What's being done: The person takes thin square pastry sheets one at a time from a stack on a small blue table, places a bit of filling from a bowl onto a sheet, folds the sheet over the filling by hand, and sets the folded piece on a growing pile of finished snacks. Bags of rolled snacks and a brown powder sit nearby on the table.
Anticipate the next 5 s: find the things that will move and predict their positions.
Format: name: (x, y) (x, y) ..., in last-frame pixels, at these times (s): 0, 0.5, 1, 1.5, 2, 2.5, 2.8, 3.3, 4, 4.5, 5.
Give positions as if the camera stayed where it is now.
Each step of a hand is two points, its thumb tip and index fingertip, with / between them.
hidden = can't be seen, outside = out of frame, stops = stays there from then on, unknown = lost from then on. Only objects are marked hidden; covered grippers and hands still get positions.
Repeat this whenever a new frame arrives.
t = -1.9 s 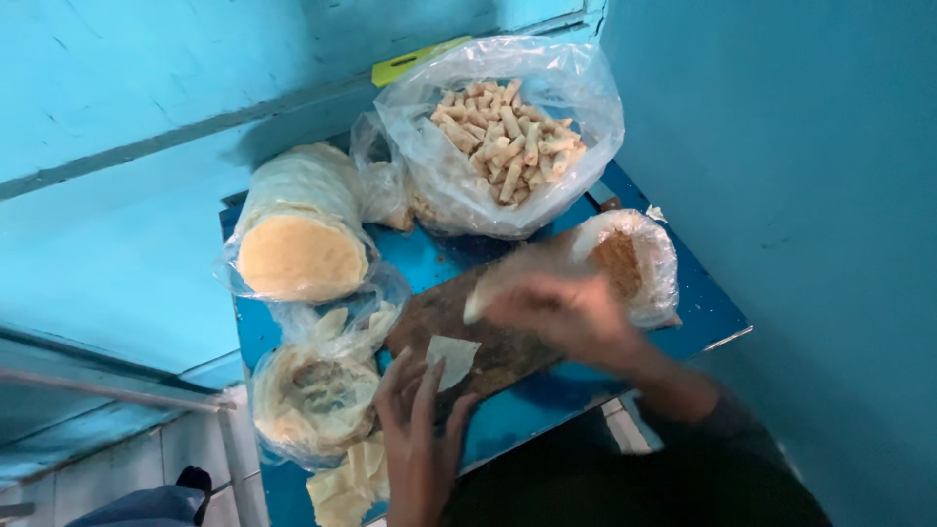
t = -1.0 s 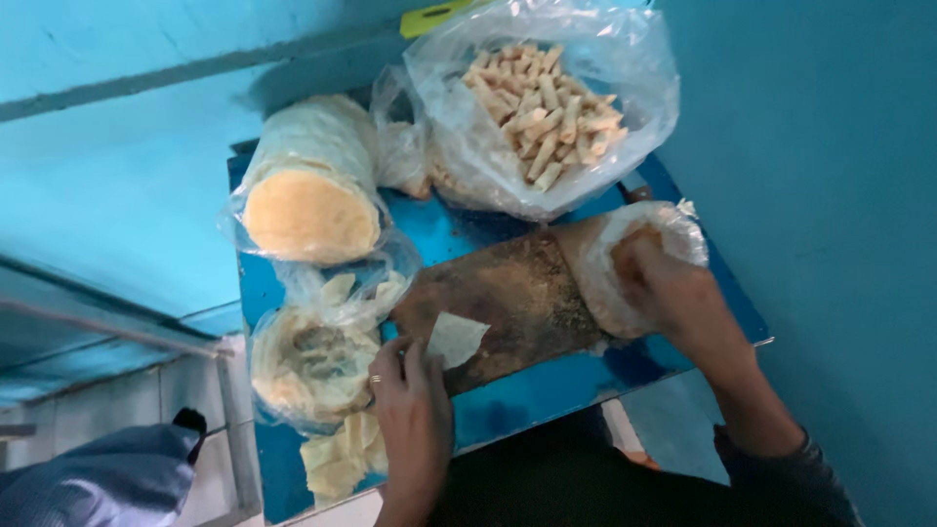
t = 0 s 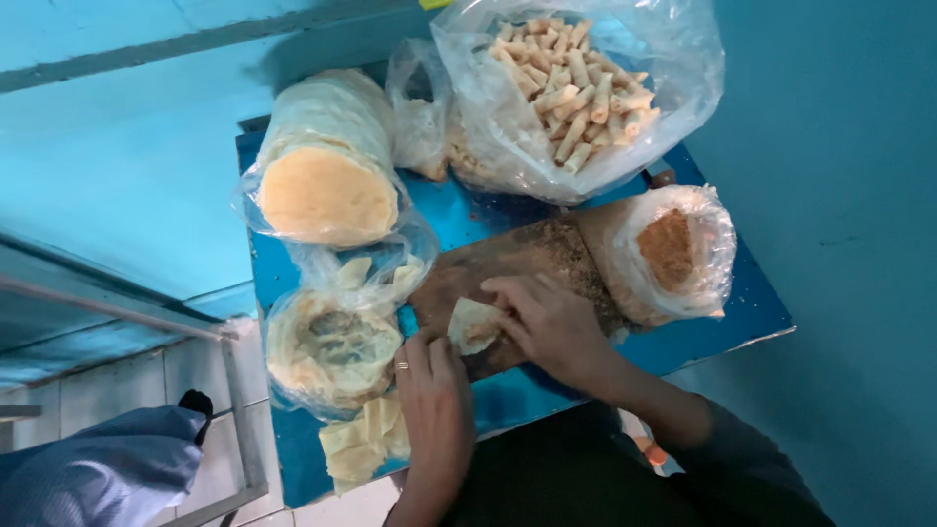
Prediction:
thin pastry wrapper with filling: (473, 325) (474, 325) (469, 319) (464, 313) (460, 308) (465, 316) (466, 315) (465, 315) (460, 305) (471, 292) hidden
left hand: (456, 359)/(451, 346) (458, 356)/(455, 318) (468, 340)/(463, 326) (457, 339)/(450, 315) (446, 323)/(442, 308) (453, 344)/(453, 322) (456, 333)/(452, 323) (451, 339)/(457, 319) (365, 407)/(339, 390) (367, 416)/(345, 398) (377, 436)/(366, 416)
right hand: (499, 319)/(491, 285) (495, 323)/(488, 286) (492, 324)/(484, 290) (486, 347)/(472, 322) (470, 320)/(468, 311) (475, 333)/(480, 320) (474, 336)/(473, 323) (476, 332)/(474, 317) (456, 290)/(470, 268) (510, 294)/(497, 283) (501, 300)/(481, 290)

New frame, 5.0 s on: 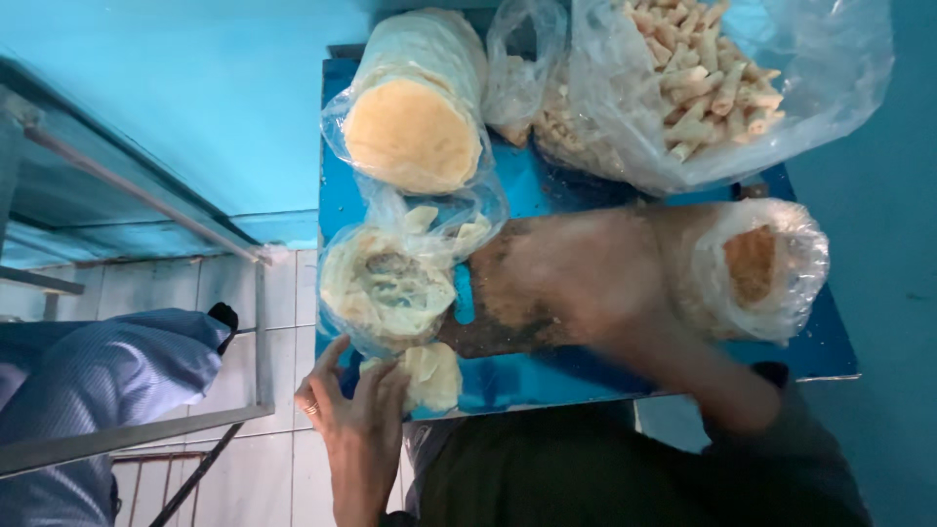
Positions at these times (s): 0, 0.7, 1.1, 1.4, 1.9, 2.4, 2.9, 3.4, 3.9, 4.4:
small stack of pastry sheets: (432, 375) (499, 310) (522, 328) (559, 273) (506, 313) (533, 322) (548, 340) (531, 317) (524, 321) (456, 343)
left hand: (397, 385)/(390, 363) (355, 384)/(343, 364) (375, 379)/(358, 366) (470, 366)/(487, 342) (479, 348)/(495, 320) (509, 356)/(498, 320) (503, 351)/(505, 326) (495, 347)/(488, 298) (507, 358)/(482, 302) (447, 359)/(425, 318)
right hand: (556, 280)/(540, 265) (508, 342)/(508, 316) (543, 335)/(537, 315) (569, 307)/(567, 284) (513, 363)/(527, 327) (540, 322)/(541, 303) (545, 325)/(547, 307) (540, 319)/(544, 292) (528, 344)/(533, 322) (576, 294)/(591, 272)

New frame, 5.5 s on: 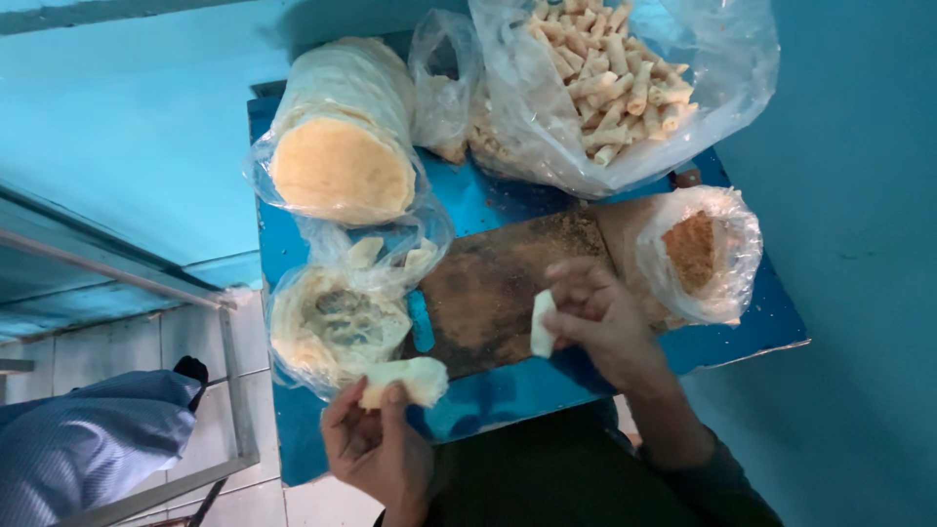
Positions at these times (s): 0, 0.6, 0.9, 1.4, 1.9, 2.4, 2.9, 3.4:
small stack of pastry sheets: (406, 382) (439, 362) (463, 358) (485, 360) (478, 356) (422, 396) (437, 394) (419, 393)
thin square pastry sheet: (543, 322) (496, 302) (471, 309) stops
thin square pastry sheet: hidden hidden hidden hidden (500, 333) (563, 302) (493, 318) (502, 327)
left hand: (394, 390)/(359, 382) (415, 384)/(396, 354) (443, 379)/(423, 349) (468, 377)/(444, 345) (451, 375)/(435, 353) (410, 396)/(395, 374) (446, 414)/(434, 381) (521, 373)/(491, 336)
right hand: (549, 317)/(551, 273) (514, 320)/(498, 295) (489, 330)/(480, 307) (503, 350)/(500, 327) (518, 343)/(519, 306) (583, 288)/(589, 260) (491, 374)/(469, 329) (527, 291)/(502, 265)

